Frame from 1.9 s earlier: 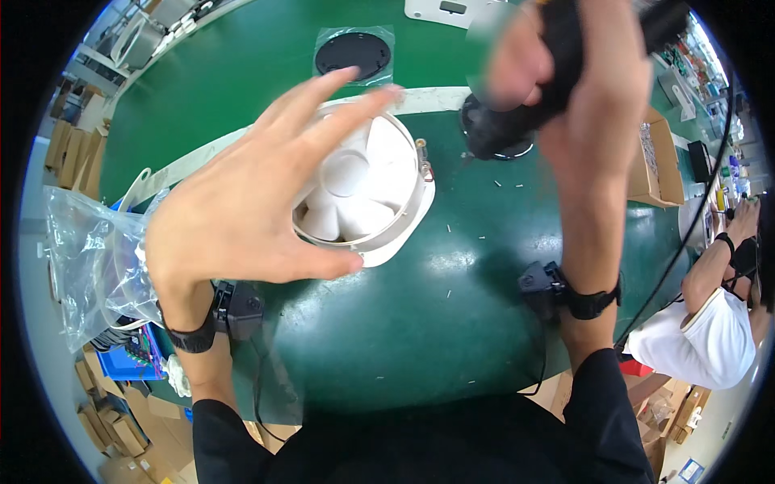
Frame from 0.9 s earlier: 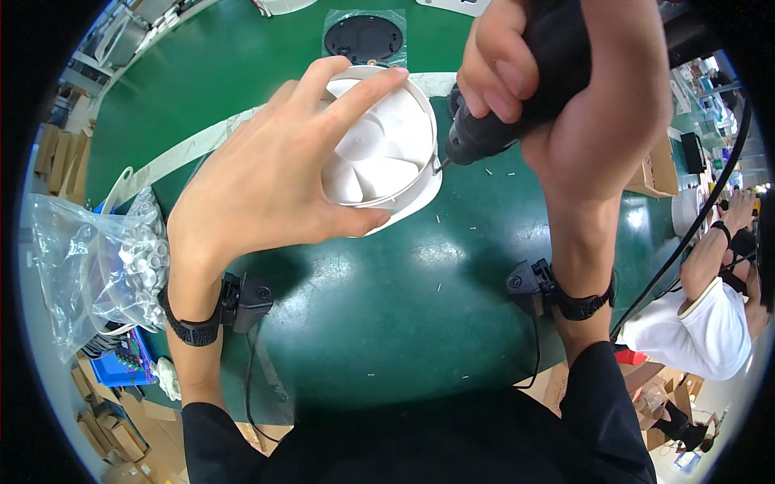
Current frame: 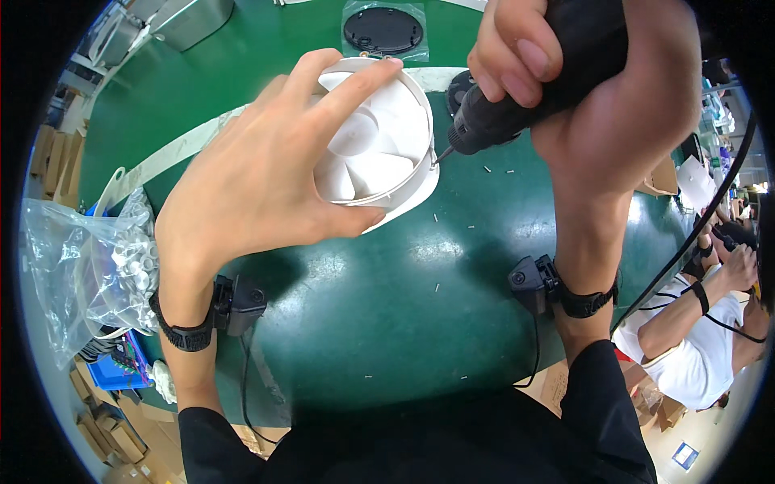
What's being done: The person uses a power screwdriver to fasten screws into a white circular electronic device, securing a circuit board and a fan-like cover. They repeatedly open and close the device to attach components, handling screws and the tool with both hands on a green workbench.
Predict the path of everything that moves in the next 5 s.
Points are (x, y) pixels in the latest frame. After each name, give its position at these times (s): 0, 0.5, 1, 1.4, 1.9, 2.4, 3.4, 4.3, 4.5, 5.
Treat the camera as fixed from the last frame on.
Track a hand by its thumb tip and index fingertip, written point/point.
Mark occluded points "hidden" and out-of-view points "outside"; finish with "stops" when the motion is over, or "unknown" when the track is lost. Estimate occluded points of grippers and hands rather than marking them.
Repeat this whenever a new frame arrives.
black corded power screwdriver: (569, 58) (555, 61) (578, 54) (646, 22) outside (692, 52) hidden (685, 152) (688, 143) (655, 106)
white round fan device: (369, 145) (371, 142) (376, 132) (400, 127) (382, 149) (235, 20) stops
white round fan device: hidden hidden outside outside outside outside outside (420, 190) (418, 191) (416, 199)
green circuit board with display: hidden hidden hidden outside outside outside outside (408, 193) (403, 191) (403, 197)
left hand: (344, 201)/(394, 68) (347, 201)/(393, 70) (354, 210)/(388, 75) (382, 232)/(413, 79) (348, 203)/(292, 70) outside outside (389, 273)/(399, 123) (389, 274)/(382, 109) unknown
right hand: outside/(555, 8) outside/(538, 3) unknown

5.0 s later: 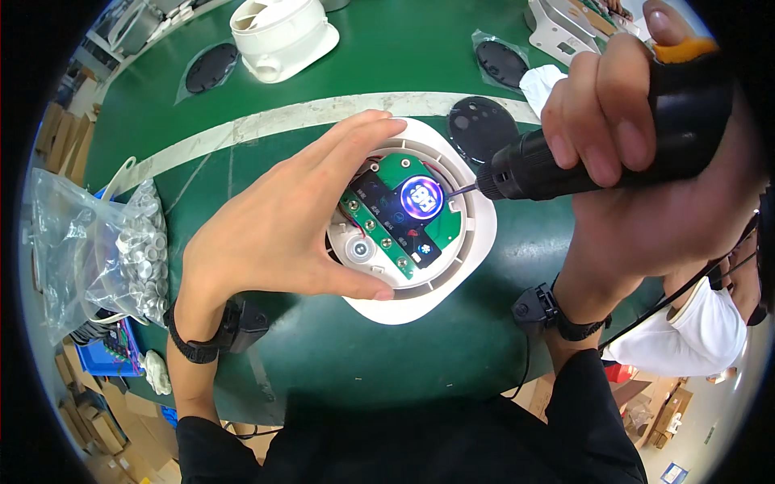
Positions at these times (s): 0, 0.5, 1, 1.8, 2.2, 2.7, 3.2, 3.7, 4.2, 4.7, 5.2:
black corded power screwdriver: (624, 133) (618, 126) (625, 100) (637, 109) (561, 124) (562, 126) (351, 20) (717, 123) (554, 183) (551, 195) (551, 195)
white round fan device: (412, 214) (411, 221) (411, 219) (430, 221) (428, 221) (431, 220) (434, 216) (430, 215) (405, 190) (394, 196) (378, 210)
green circuit board with display: (406, 208) (405, 214) (404, 212) (423, 213) (432, 216) (434, 216) (435, 216) (435, 209) (407, 184) (392, 188) (374, 188)

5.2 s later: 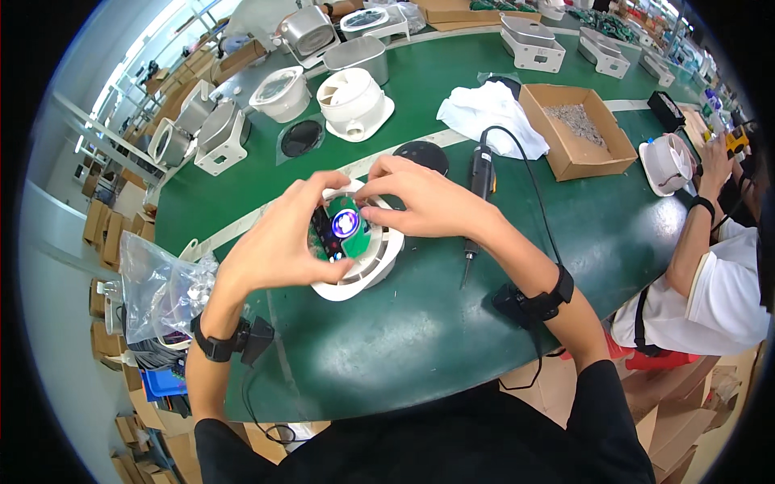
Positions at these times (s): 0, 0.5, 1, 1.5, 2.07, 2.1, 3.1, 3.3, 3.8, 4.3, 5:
black corded power screwdriver: (480, 196) (480, 196) (480, 196) (477, 198) (530, 162) (527, 161) (383, 108) (381, 111) (377, 118) (371, 121) (374, 133)
white round fan device: (356, 246) (366, 261) (356, 237) (356, 237) (354, 204) (352, 203) (361, 209) stops
blue battery pack: hidden (363, 237) (343, 254) (262, 306) (253, 308) (253, 308) (253, 308) (253, 308) (253, 308) (253, 308) hidden
green circuit board with display: (340, 229) (345, 256) (348, 235) (348, 235) hidden hidden hidden hidden hidden hidden hidden
left hand: (348, 264)/(345, 183) (362, 274)/(352, 217) (384, 286)/(369, 217) (273, 305)/(254, 277) (317, 210)/(330, 198) (296, 196)/(319, 193) (371, 219)/(352, 157) (371, 218)/(353, 157) (371, 219)/(353, 158) (365, 216)/(348, 157) (362, 227)/(364, 162)
right hand: (370, 216)/(365, 204) (358, 220)/(362, 229) (385, 232)/(378, 243) (466, 188)/(500, 197) (508, 141)/(499, 127) (515, 129)/(503, 111) (345, 66)/(360, 93) unknown

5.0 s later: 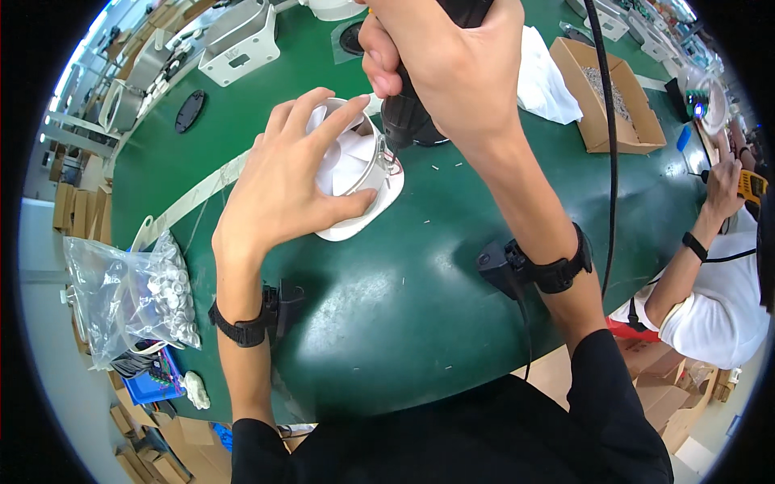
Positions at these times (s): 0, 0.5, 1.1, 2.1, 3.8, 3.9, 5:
black corded power screwdriver: (426, 54) (410, 64) (413, 71) (424, 47) (416, 41) (418, 36) (377, 63)
left hand: (358, 192)/(364, 103) (357, 191)/(364, 103) (356, 191)/(364, 102) (354, 185)/(309, 106) (350, 198)/(332, 109) (351, 198)/(331, 109) (329, 203)/(323, 106)

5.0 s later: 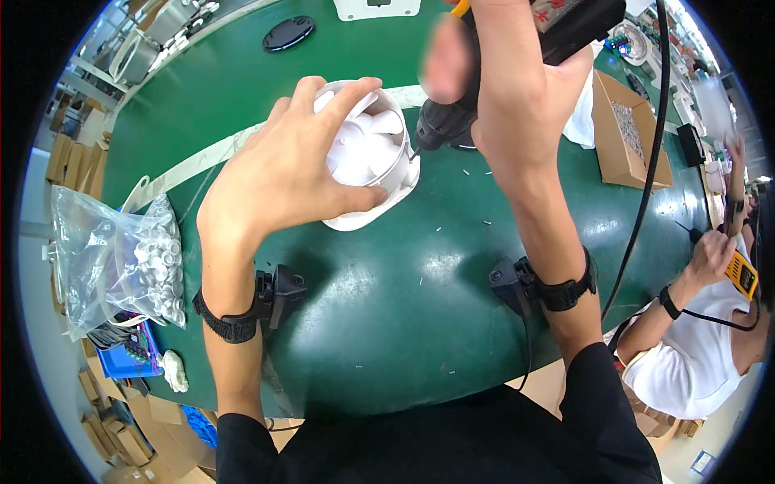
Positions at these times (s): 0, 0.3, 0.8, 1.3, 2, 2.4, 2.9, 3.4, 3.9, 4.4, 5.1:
black corded power screwdriver: (496, 60) (495, 61) (478, 46) (495, 16) (488, 55) (471, 55) (437, 45) outside outside outside (656, 19)
white round fan device: (366, 155) (363, 157) (372, 147) (353, 146) (345, 151) (342, 154) (354, 142) (349, 113) (394, 108) (459, 109) outside
left hand: (358, 189)/(372, 87) (360, 190)/(371, 86) (369, 195)/(364, 89) (360, 203)/(343, 92) (343, 184)/(342, 83) (345, 185)/(347, 83) (348, 187)/(340, 83) (354, 191)/(351, 81) (376, 158)/(372, 142) (300, 118)/(258, 55) (318, 23)/outside
right hand: outside outside outside outside outside outside outside outside/(409, 15) outside/(477, 6) outside outside/(599, 11)

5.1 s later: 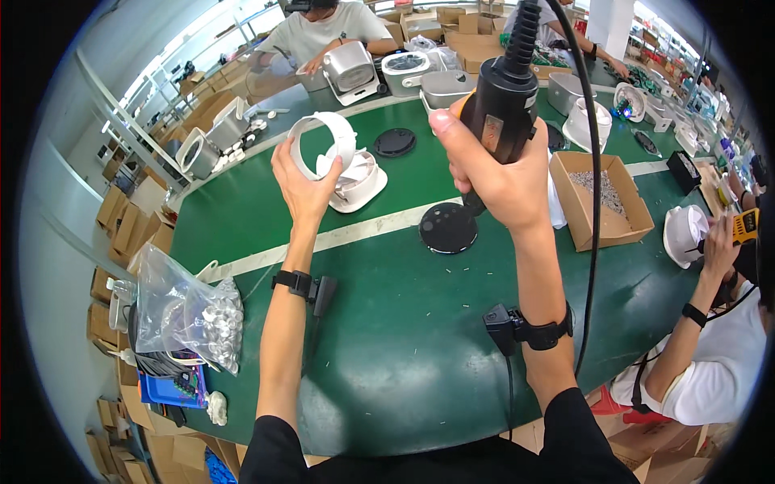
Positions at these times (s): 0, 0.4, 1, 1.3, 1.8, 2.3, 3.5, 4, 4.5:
black corded power screwdriver: (496, 127) (468, 118) (520, 124) (520, 122) (597, 323) (568, 324) (556, 302) (554, 306) (547, 298)
white round fan device: (355, 181) (368, 169) (380, 174) stops
blue battery pack: hidden hidden (270, 348) (267, 356) (266, 335) (239, 357) stops
left hand: (341, 162)/(299, 133) (345, 170)/(328, 137) (304, 303)/(302, 267) (318, 348)/(293, 314) (265, 338)/(261, 319) (296, 338)/(277, 310) (392, 316)/(399, 280) (477, 307)/(474, 262) (451, 336)/(472, 294)
right hand: (428, 118)/(459, 150) (412, 131)/(422, 132) (454, 98)/(459, 117) (447, 114)/(460, 133) (558, 325)/(562, 276) (558, 295)/(569, 292) (557, 327)/(564, 282) (550, 349)/(568, 312) (543, 317)/(559, 311)

